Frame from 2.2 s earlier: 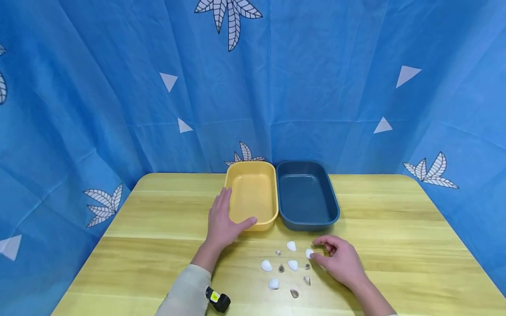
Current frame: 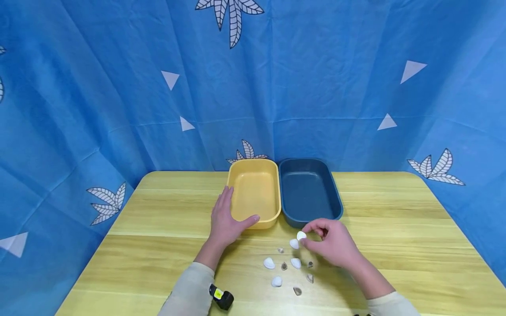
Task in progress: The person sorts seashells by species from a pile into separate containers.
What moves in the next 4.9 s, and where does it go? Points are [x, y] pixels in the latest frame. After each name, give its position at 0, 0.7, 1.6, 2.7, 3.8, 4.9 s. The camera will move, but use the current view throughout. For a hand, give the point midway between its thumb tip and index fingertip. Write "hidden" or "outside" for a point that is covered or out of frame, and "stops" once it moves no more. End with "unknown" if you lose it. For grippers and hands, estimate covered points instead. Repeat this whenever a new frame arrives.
white seashell: [301, 235] [280, 200] [264, 180] [263, 180] [263, 201] [263, 201]
right hand: [302, 236] [282, 201] [267, 181] [266, 181] [269, 180] [288, 226]

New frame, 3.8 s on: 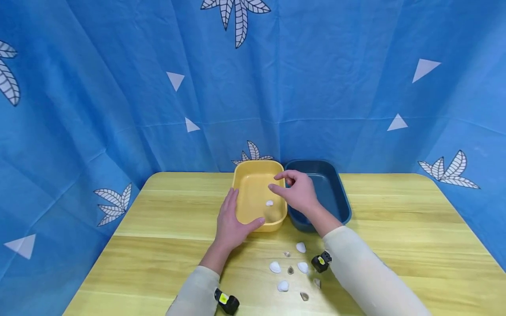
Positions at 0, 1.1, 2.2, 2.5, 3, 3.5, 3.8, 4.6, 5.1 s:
white seashell: [300, 248] [300, 248] [300, 248] [300, 247] [299, 248] [300, 247] [298, 244] [280, 220] [268, 196]
right hand: [275, 183] [294, 230] [302, 249] [301, 249] [301, 249] [301, 248] [300, 246] [283, 222] [271, 197]

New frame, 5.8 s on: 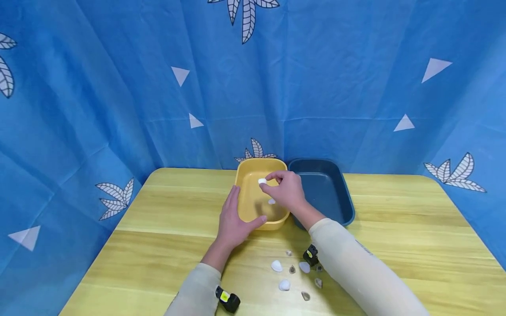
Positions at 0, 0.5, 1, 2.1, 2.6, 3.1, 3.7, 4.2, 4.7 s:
white seashell: [262, 181] [258, 181] [257, 200] stops
right hand: [265, 182] [261, 181] [260, 183] [279, 195] [296, 228] [305, 250] [307, 265] stops

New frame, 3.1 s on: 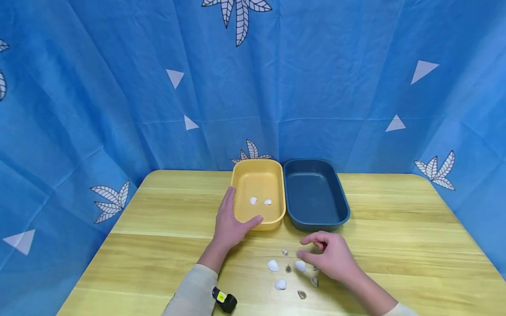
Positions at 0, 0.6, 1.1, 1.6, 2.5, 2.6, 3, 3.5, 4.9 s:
white seashell: [300, 266] [300, 266] [300, 265] [301, 264] [287, 230] [283, 225] [273, 204] [266, 180] [263, 184]
right hand: [300, 248] [302, 263] [303, 267] [302, 266] [289, 233] [286, 227] [275, 206] [268, 182] [266, 177]

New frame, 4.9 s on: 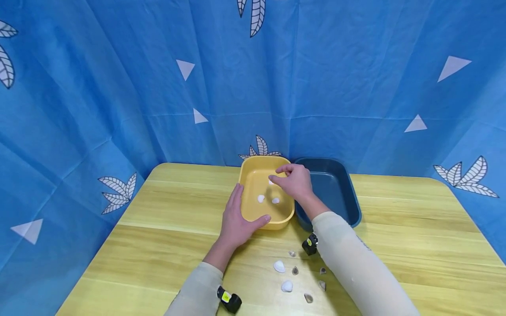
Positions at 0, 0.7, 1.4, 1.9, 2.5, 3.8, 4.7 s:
white seashell: [272, 183] [279, 192] stops
right hand: [275, 175] [279, 179] [286, 212] [281, 242] [278, 265] [281, 269] [284, 271]

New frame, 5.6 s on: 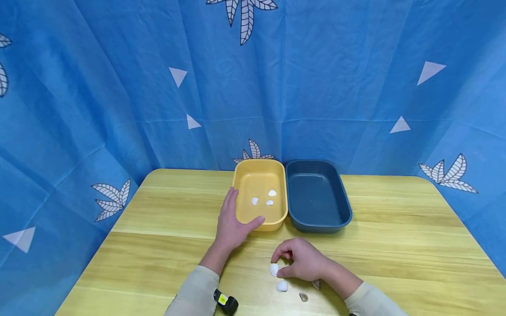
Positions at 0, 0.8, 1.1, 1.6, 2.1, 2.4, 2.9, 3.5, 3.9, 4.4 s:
white seashell: [274, 269] [270, 270] [271, 272] [272, 268] [272, 253] [270, 235] [267, 202] [261, 182] [258, 177] [257, 178]
right hand: [277, 268] [273, 269] [274, 270] [275, 267] [274, 251] [273, 234] [271, 202] [264, 182] [262, 177] [260, 178]

